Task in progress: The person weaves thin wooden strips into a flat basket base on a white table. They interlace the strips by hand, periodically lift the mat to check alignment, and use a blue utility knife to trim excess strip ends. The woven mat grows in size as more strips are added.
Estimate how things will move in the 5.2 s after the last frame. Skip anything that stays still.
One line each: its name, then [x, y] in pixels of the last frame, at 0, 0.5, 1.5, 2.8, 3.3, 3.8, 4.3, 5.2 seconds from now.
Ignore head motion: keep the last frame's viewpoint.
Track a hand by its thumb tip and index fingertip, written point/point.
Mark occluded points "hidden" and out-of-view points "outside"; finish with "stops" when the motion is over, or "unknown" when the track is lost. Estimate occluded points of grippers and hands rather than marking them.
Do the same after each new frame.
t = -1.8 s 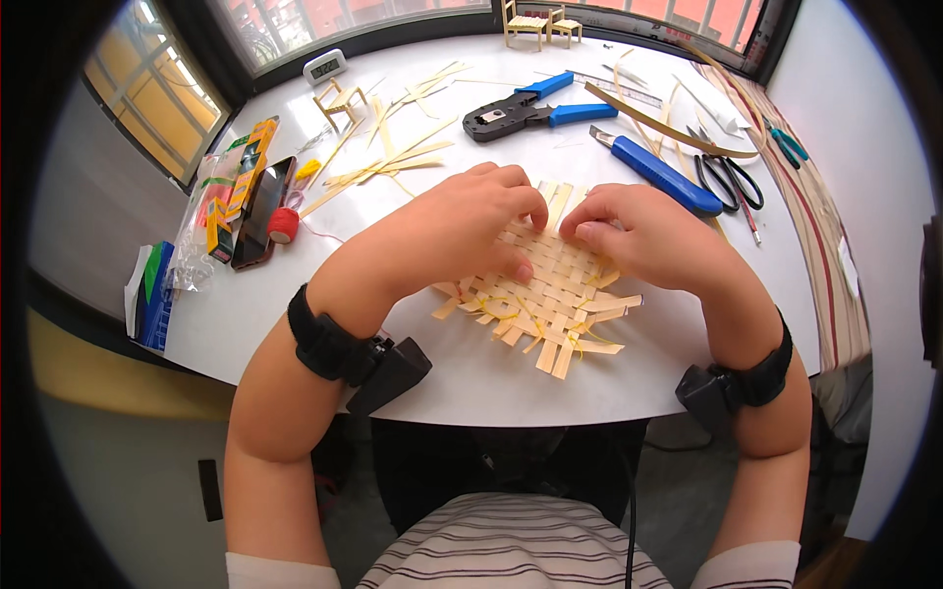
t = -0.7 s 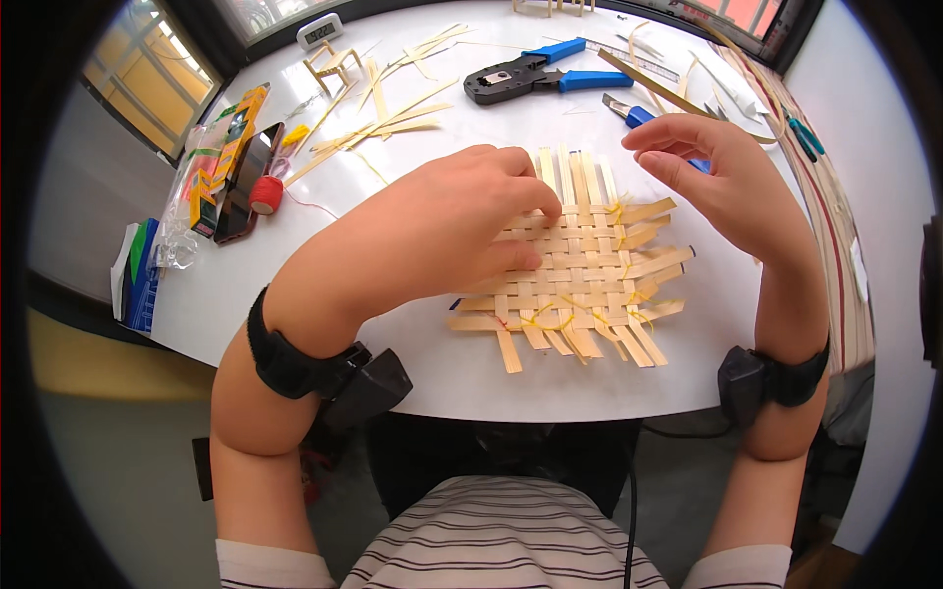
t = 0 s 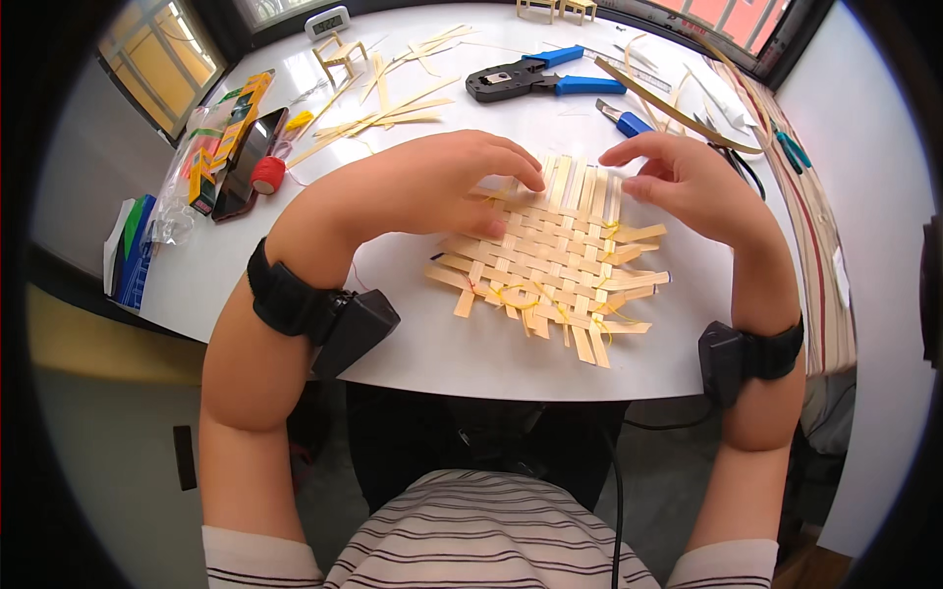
woven wooden strip mat: [548, 256] [525, 259] [564, 135] [559, 190] [563, 188] [563, 189] [562, 178] [564, 167]
left hand: [496, 232]/[532, 189] [496, 199]/[517, 158] [528, 165]/[519, 149] [471, 265]/[509, 225] [508, 247]/[507, 231] [500, 242]/[501, 233] [506, 251]/[508, 239] [505, 256]/[502, 241]
right hand: [636, 182]/[618, 164] [612, 197]/[592, 175] [680, 113]/[679, 78] [574, 284]/[547, 257] [574, 294]/[551, 253] [567, 296]/[551, 256] [553, 259]/[551, 250] [545, 255]/[541, 237]

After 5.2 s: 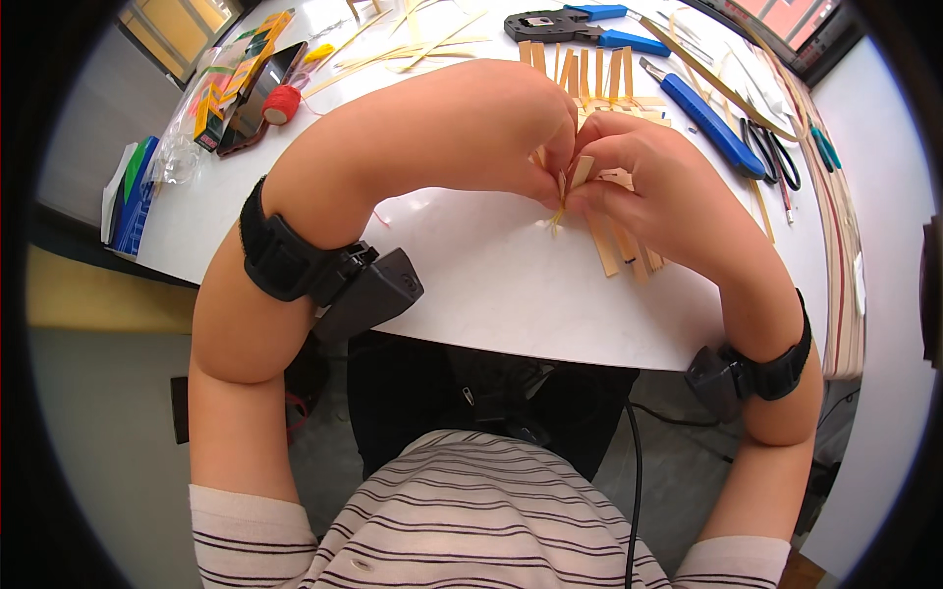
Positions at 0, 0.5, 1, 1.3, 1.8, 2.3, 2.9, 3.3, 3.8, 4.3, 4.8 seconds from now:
woven wooden strip mat: [607, 118] [608, 115] [612, 112] [611, 113] [613, 114] [605, 148] stops
thin yellow binding strip: hidden hidden hidden hidden hidden hidden [488, 78] [472, 20] outside outside outside
left hand: [539, 200]/[536, 185] [538, 194]/[541, 179] [539, 193]/[546, 176] [537, 193]/[542, 176] [535, 196]/[541, 177] [523, 55]/[516, 41] [466, 77]/[465, 68] [462, 24]/[453, 29] outside outside outside
right hand: [582, 205]/[579, 185] [576, 201]/[579, 189] [576, 193]/[578, 182] [574, 188]/[571, 170] [581, 197]/[576, 175] [658, 98]/[657, 97] [688, 91]/[683, 88] stops

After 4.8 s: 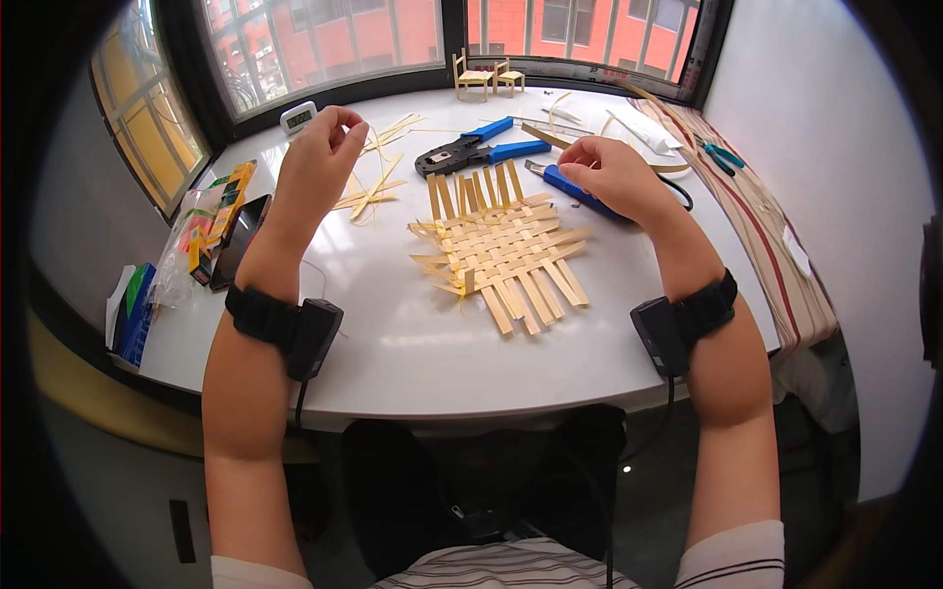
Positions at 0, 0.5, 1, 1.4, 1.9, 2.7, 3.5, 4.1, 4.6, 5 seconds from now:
thin yellow binding strip: [373, 135] [376, 143] [380, 141] [378, 144] [381, 143] [385, 145] [467, 165] [478, 134] [435, 101] [436, 94]
left hand: [361, 127]/[353, 132] [363, 133]/[355, 138] [365, 134]/[358, 139] [366, 140]/[356, 145] [368, 136]/[360, 140] [373, 137]/[362, 141] [455, 168]/[446, 162] [409, 148]/[404, 150] [345, 102]/[347, 108] [328, 99]/[320, 109]
right hand: [561, 172]/[564, 169] [560, 177]/[561, 172] [559, 174]/[562, 171] [557, 178]/[557, 176] [553, 174]/[554, 175] [554, 179]/[555, 181] [494, 211]/[472, 141] [568, 116]/[554, 131] [592, 117]/[593, 130] [614, 115]/[615, 131]

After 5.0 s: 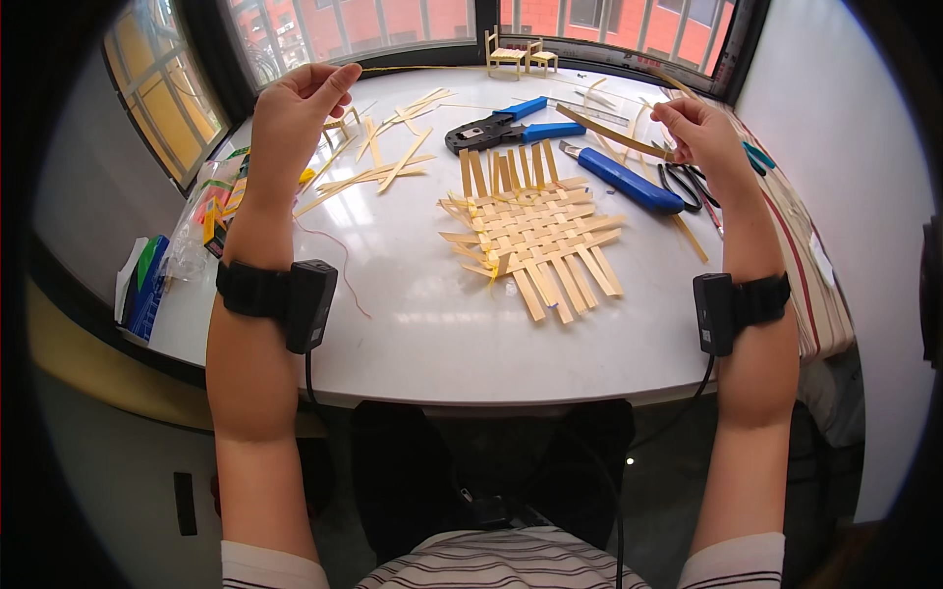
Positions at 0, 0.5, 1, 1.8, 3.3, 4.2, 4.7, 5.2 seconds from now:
thin yellow binding strip: [471, 68] [402, 69] [271, 87] [511, 197] [517, 190] [519, 196] [518, 197] hidden
left hand: [357, 67]/[347, 78] [380, 58]/[372, 66] [231, 60]/[232, 72] [428, 197]/[450, 179] [485, 216]/[473, 198] [484, 213]/[469, 192] [482, 205]/[466, 188] [478, 269]/[480, 236]
right hand: [653, 102]/[653, 119] [681, 129]/[685, 128] [617, 126]/[616, 125] [586, 178]/[581, 168] [556, 205]/[550, 183] [565, 193]/[560, 166] [571, 219]/[558, 190] [553, 260]/[535, 231]

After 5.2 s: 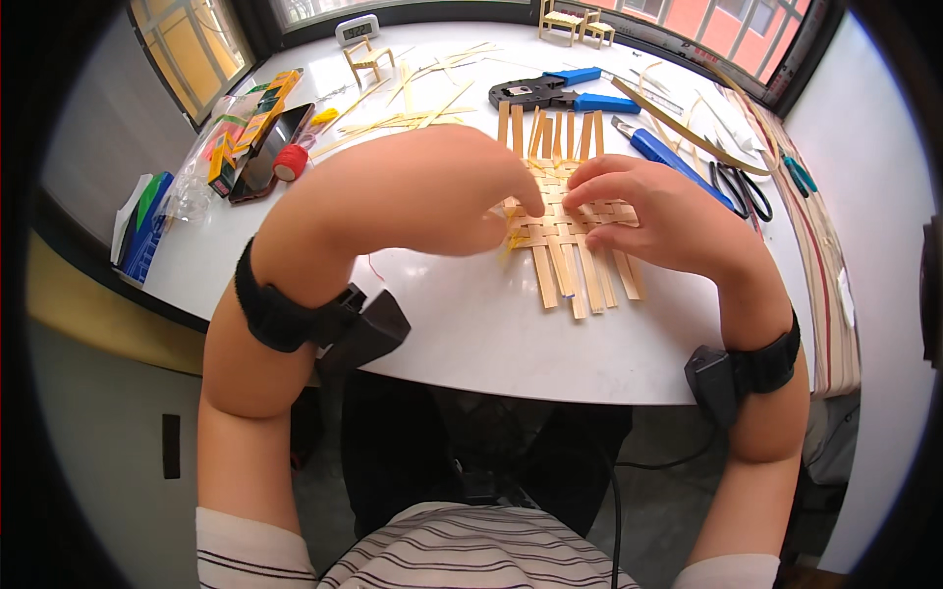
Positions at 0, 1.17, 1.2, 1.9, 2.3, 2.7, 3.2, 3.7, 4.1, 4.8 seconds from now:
woven wooden strip mat: [560, 209] [570, 211] [571, 209] [577, 235] [579, 262] stops
left hand: [512, 240]/[517, 204] [539, 239]/[536, 217] [542, 227]/[537, 204] [537, 160]/[536, 127] [542, 184]/[553, 170] [549, 191]/[560, 179] [546, 183]/[555, 175] [545, 183]/[551, 170] [531, 136]/[535, 104] [509, 318]/[539, 283]
right hand: [592, 243]/[577, 208] [596, 236]/[576, 209] [596, 237]/[576, 210] [594, 181]/[591, 133] [570, 196]/[571, 176] [573, 196]/[579, 186] [589, 189]/[578, 179] [588, 195]/[579, 184] [605, 156]/[604, 126] [579, 296]/[580, 273]

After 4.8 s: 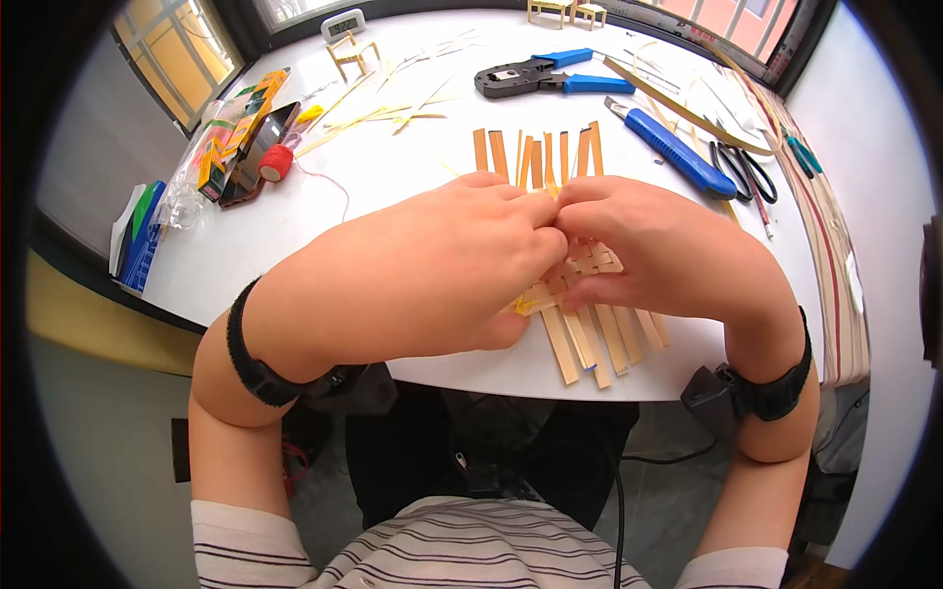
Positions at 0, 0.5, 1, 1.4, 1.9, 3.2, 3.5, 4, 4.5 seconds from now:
woven wooden strip mat: [572, 262] [572, 262] [572, 262] [572, 262] [572, 262] [553, 248] stops
left hand: [499, 312]/[528, 275] [498, 302]/[530, 271] [518, 260]/[527, 216] [495, 179]/[504, 163] [513, 236]/[527, 220] [512, 198]/[523, 171] [499, 208]/[511, 176] [501, 208]/[516, 183] [508, 207]/[515, 186]
right hand: [572, 287]/[572, 262] [582, 286]/[568, 257] [599, 236]/[591, 216] [622, 196]/[624, 184] [626, 212]/[625, 200] [583, 237]/[555, 207] [599, 221]/[579, 167] [600, 225]/[566, 181] [633, 242]/[609, 186]

